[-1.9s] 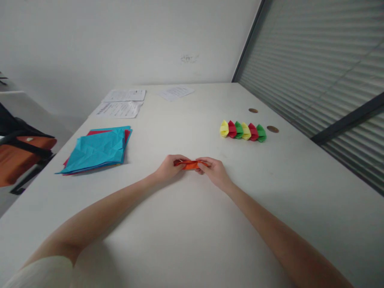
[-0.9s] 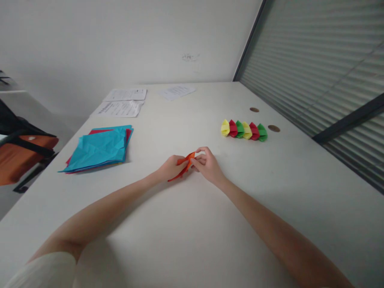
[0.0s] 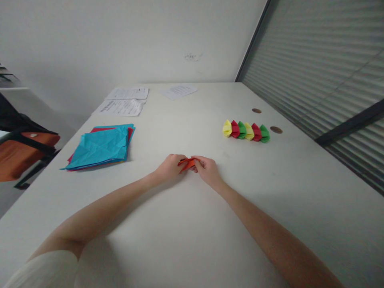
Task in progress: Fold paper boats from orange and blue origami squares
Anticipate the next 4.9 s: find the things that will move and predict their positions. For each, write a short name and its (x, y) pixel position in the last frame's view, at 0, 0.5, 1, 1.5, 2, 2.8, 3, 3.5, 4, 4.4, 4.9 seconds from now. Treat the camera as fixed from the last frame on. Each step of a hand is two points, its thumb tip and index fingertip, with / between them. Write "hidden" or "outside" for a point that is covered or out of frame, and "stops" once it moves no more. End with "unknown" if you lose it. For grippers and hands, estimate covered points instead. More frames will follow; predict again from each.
orange folded origami paper: (189, 164) (189, 163) (193, 156) (196, 156) (196, 153) (193, 151) (193, 156) (192, 156) (193, 155) (194, 156) (196, 154)
left hand: (186, 162)/(187, 168) (186, 162)/(189, 165) (189, 156)/(189, 152) (187, 153)/(189, 149) (188, 159)/(187, 145) (181, 157)/(186, 159) (184, 159)/(187, 160) (183, 159)/(182, 158) (186, 158)/(181, 160) (187, 160)/(179, 158) (187, 157)/(179, 157)
right hand: (193, 160)/(188, 159) (196, 160)/(193, 157) (201, 156)/(199, 149) (203, 155)/(201, 152) (206, 155)/(202, 152) (204, 158)/(200, 152) (203, 159)/(200, 156) (201, 161)/(199, 160) (201, 159)/(202, 160) (201, 156)/(207, 156) (203, 154)/(207, 148)

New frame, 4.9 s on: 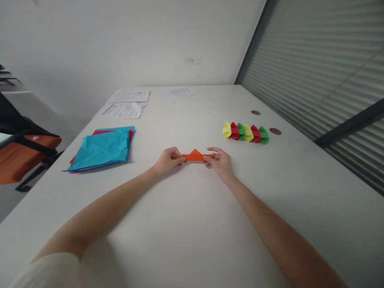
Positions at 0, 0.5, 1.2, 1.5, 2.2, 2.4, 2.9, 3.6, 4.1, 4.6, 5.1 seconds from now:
orange folded origami paper: (196, 156) (195, 154) (197, 155) (197, 154) (196, 155) (195, 159) (192, 158) (192, 166) (195, 161) stops
left hand: (187, 159)/(179, 159) (187, 157)/(177, 157) (187, 157)/(179, 157) (186, 156)/(184, 147) (187, 157)/(186, 147) (189, 166)/(192, 160) (185, 159)/(187, 158) (188, 168)/(189, 169) (191, 165)/(184, 170) (189, 161)/(181, 169) (190, 163)/(183, 173)
right hand: (203, 156)/(207, 150) (206, 151)/(206, 154) (207, 151)/(206, 156) (208, 151)/(206, 155) (208, 150)/(207, 155) (205, 152)/(203, 157) (204, 156)/(204, 158) (195, 164)/(195, 166) (204, 153)/(204, 155) (206, 155)/(204, 158) (203, 156)/(209, 170)

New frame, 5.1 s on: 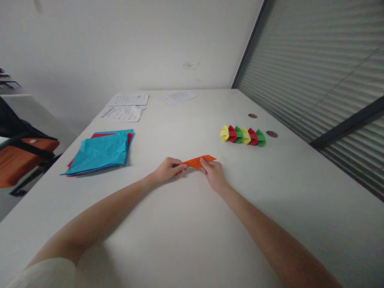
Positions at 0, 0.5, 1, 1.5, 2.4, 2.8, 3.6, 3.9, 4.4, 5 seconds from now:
right hand: (201, 158)/(207, 172) (207, 154)/(199, 158) (209, 153)/(201, 157) (210, 152)/(201, 159) (212, 150)/(207, 162) stops

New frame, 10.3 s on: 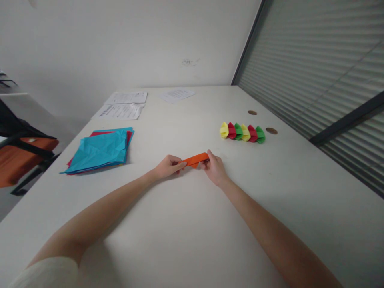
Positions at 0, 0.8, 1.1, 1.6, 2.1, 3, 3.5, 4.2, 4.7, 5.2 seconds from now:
left hand: (187, 163)/(181, 173) (186, 161)/(184, 169) (184, 159)/(188, 156) (185, 159)/(185, 153) (187, 165)/(183, 167) (187, 164)/(185, 164) (188, 166)/(189, 166) (190, 164)/(188, 171) (190, 164)/(188, 171) (183, 160)/(186, 152)
right hand: (207, 148)/(203, 159) (208, 147)/(204, 157) (208, 149)/(200, 155) (199, 157)/(197, 153) (192, 164)/(191, 162) (192, 163)/(196, 169) (190, 165)/(196, 171) (203, 153)/(203, 161) (198, 156)/(198, 164) (199, 156)/(201, 156)

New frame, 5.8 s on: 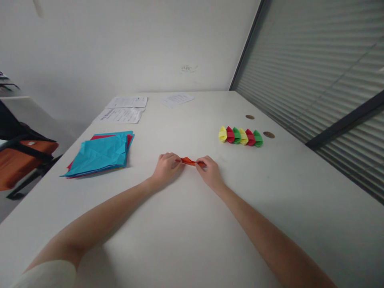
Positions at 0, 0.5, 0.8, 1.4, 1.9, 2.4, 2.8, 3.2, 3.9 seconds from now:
right hand: (196, 163)/(195, 165) (194, 164)/(193, 165) (195, 164)/(193, 165) (197, 165)/(193, 166) (195, 166)/(191, 166) (187, 172)/(186, 169) (190, 171)/(185, 164) (192, 168)/(189, 168) (192, 167)/(193, 167)

